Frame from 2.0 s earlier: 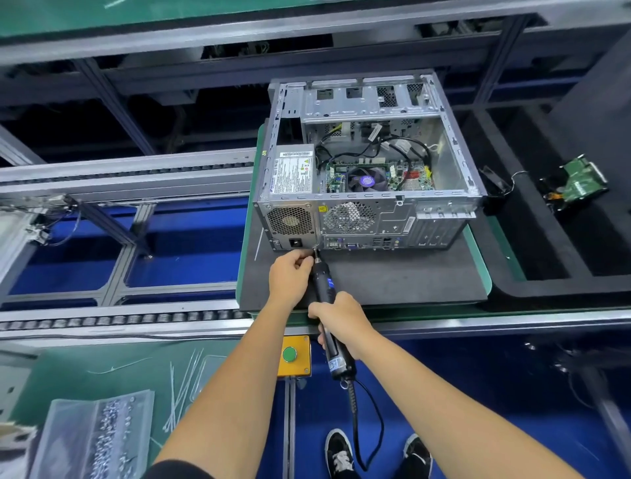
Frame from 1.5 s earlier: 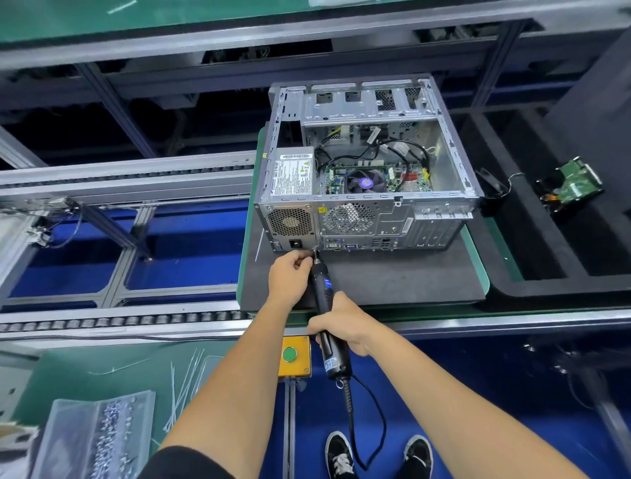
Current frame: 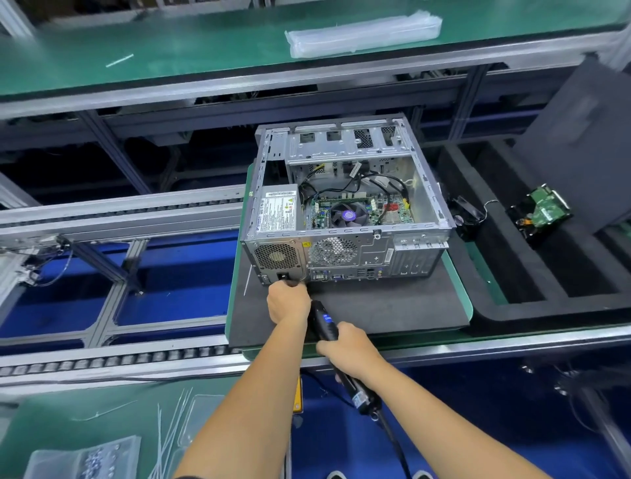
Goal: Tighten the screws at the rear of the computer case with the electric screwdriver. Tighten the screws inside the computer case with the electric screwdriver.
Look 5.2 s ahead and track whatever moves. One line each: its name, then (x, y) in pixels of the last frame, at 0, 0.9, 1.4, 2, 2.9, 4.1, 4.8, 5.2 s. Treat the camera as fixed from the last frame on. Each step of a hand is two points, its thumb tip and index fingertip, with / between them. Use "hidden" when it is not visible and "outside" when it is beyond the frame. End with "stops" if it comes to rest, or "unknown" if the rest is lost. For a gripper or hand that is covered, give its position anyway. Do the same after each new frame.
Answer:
black electric screwdriver: (340, 356) (384, 339) (388, 338) (386, 337) (427, 186) (422, 164) (448, 171) (498, 168)
left hand: (300, 282)/(302, 285) (301, 281)/(297, 286) (300, 281)/(298, 285) (296, 292)/(298, 292) (285, 168)/(275, 167) (264, 165)/(257, 177) (289, 147)/(287, 152) (417, 121)/(416, 132)
right hand: (319, 347)/(327, 342) (366, 336)/(372, 330) (370, 335)/(374, 326) (372, 339)/(375, 329) (399, 178)/(412, 172) (418, 167)/(422, 154) (427, 177)/(443, 168) (480, 166)/(487, 164)

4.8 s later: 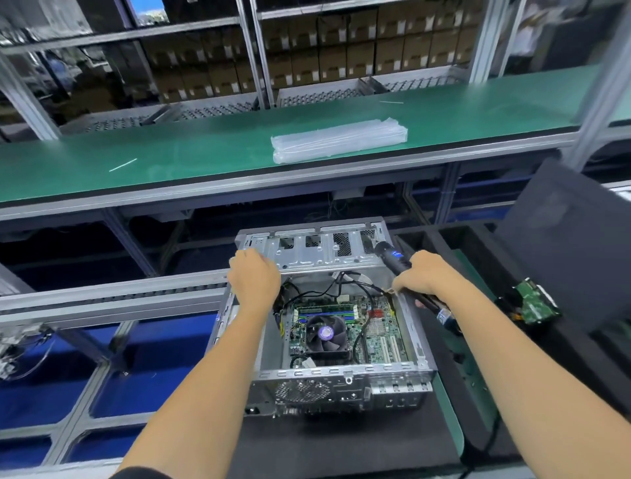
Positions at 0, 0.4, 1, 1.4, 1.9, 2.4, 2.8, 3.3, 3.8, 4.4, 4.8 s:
black electric screwdriver: (416, 282) (470, 274) (518, 275) (533, 269) (513, 240) (408, 229) (342, 249) (331, 279) (337, 298) (359, 300) (357, 302)
open metal computer case: (323, 321) (319, 309) stops
black cooling fan: (451, 308) (451, 308) (456, 306) (450, 312) (456, 229) (357, 237) (302, 267) (303, 277) (309, 336) (307, 366) (308, 370)
left hand: (258, 259)/(257, 261) (383, 230)/(384, 240) (460, 286)/(448, 282) (455, 293)/(426, 282) (452, 213)/(449, 213) (349, 218)/(356, 210) (293, 244)/(299, 242) (297, 262)/(299, 262) (303, 312)/(305, 320) (304, 360)/(306, 363) (312, 355)/(313, 359)
right hand: (396, 289)/(411, 280) (452, 272)/(460, 268) (501, 269)/(506, 267) (516, 262)/(523, 255) (492, 233)/(498, 231) (383, 226)/(394, 225) (312, 253)/(327, 247) (313, 294)/(323, 273) (317, 310)/(323, 293) (326, 300)/(340, 291) (326, 301)/(338, 295)

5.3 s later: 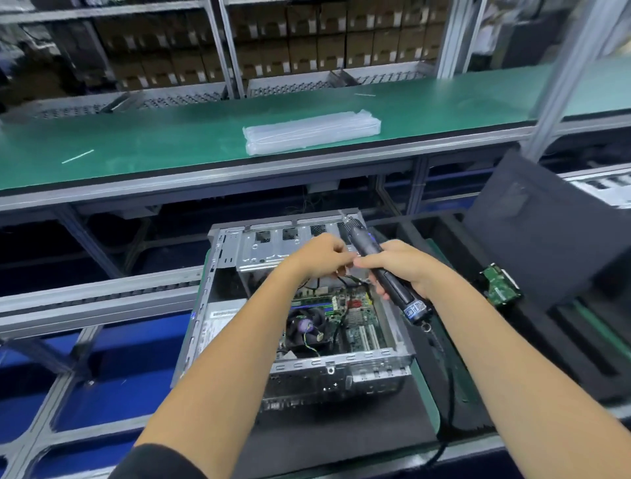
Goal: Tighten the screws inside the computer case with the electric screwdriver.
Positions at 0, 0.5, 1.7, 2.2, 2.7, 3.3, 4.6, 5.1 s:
black electric screwdriver: (385, 269) (490, 293) (446, 241) (361, 275) (364, 321) (355, 347) (360, 349) (354, 370)
black cooling fan: (301, 361) hidden hidden hidden hidden hidden (287, 384) (286, 388)
left hand: (354, 253)/(343, 267) (451, 293)/(451, 294) (397, 192)/(403, 189) (312, 211)/(317, 214) (297, 255)/(300, 260) (289, 266)/(301, 272) (313, 348)/(303, 360) (294, 354)/(302, 362)
right hand: (354, 263)/(363, 262) (470, 289)/(479, 288) (433, 244)/(421, 223) (342, 284)/(336, 253) (345, 338)/(331, 302) (334, 367)/(324, 318) (331, 352)/(331, 316) (323, 372)/(322, 331)

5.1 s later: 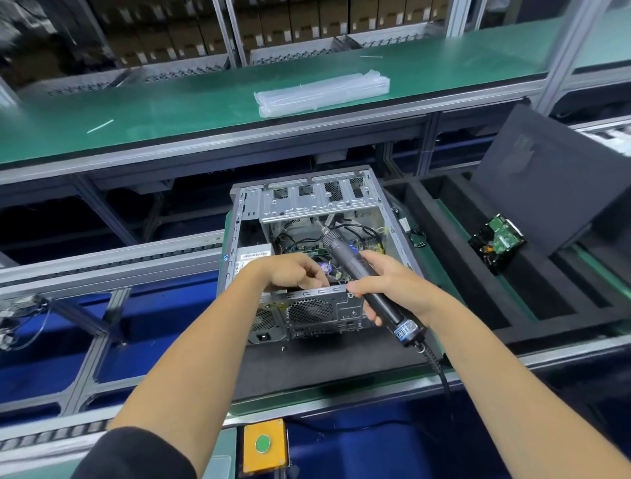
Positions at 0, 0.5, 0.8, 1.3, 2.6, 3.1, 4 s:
black electric screwdriver: (371, 286) (371, 321) (367, 335) (371, 381) (376, 392) (366, 401) (358, 402)
black cooling fan: (312, 310) (304, 318) (303, 324) (309, 328) stops
right hand: (345, 286)/(342, 258) (345, 321)/(346, 285) (341, 335)/(342, 303) (347, 387)/(353, 335) (357, 395)/(358, 354) (344, 398)/(347, 375) (325, 394)/(340, 373)

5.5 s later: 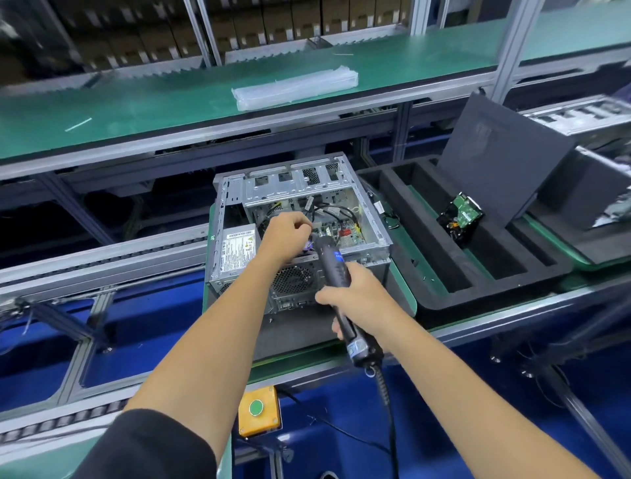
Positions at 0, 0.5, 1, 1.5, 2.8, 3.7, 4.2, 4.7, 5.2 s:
black electric screwdriver: (344, 299) (408, 220) (458, 225) (458, 231) (449, 183) (322, 247) (308, 284) (312, 346) (308, 347)
left hand: (303, 227)/(315, 233) (369, 184)/(369, 192) (429, 227)/(427, 231) (426, 267)/(426, 264) (402, 145)/(412, 142) (271, 186)/(278, 184) (252, 209)/(262, 217) (269, 253)/(264, 269) (268, 254)/(272, 265)
right hand: (319, 296)/(330, 282) (387, 219)/(397, 199) (448, 226)/(446, 218) (450, 230)/(444, 221) (436, 183)/(429, 171) (305, 251)/(298, 227) (291, 291)/(288, 262) (292, 356)/(289, 332) (291, 354)/(287, 330)

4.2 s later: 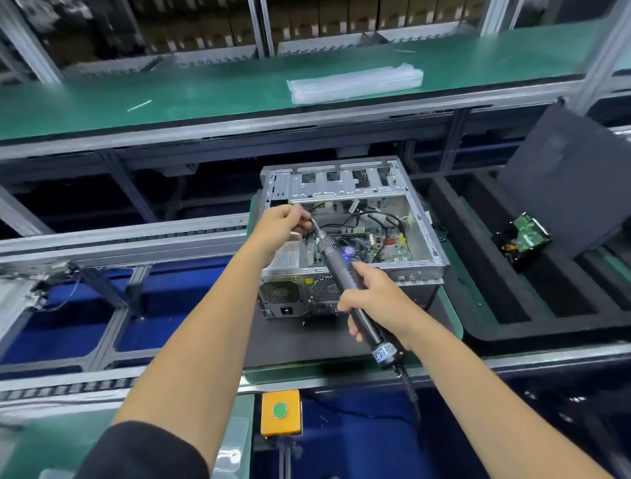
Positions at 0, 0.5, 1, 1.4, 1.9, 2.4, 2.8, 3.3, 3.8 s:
black electric screwdriver: (355, 298) (353, 367) (348, 366) (347, 366) (337, 369) (335, 371) (333, 370) (330, 366) (360, 294)
left hand: (302, 209)/(311, 219) (313, 256)/(305, 272) (313, 258)/(316, 270) (313, 260)/(310, 269) (313, 260)/(311, 270) (314, 262)/(311, 275) (313, 261)/(312, 271) (313, 260)/(310, 270) (336, 204)/(339, 220)
right hand: (337, 304)/(335, 271) (331, 373)/(329, 346) (330, 371)/(326, 343) (328, 370)/(326, 344) (308, 371)/(320, 344) (310, 377)/(318, 345) (309, 377)/(319, 347) (301, 371)/(316, 343) (335, 303)/(345, 275)

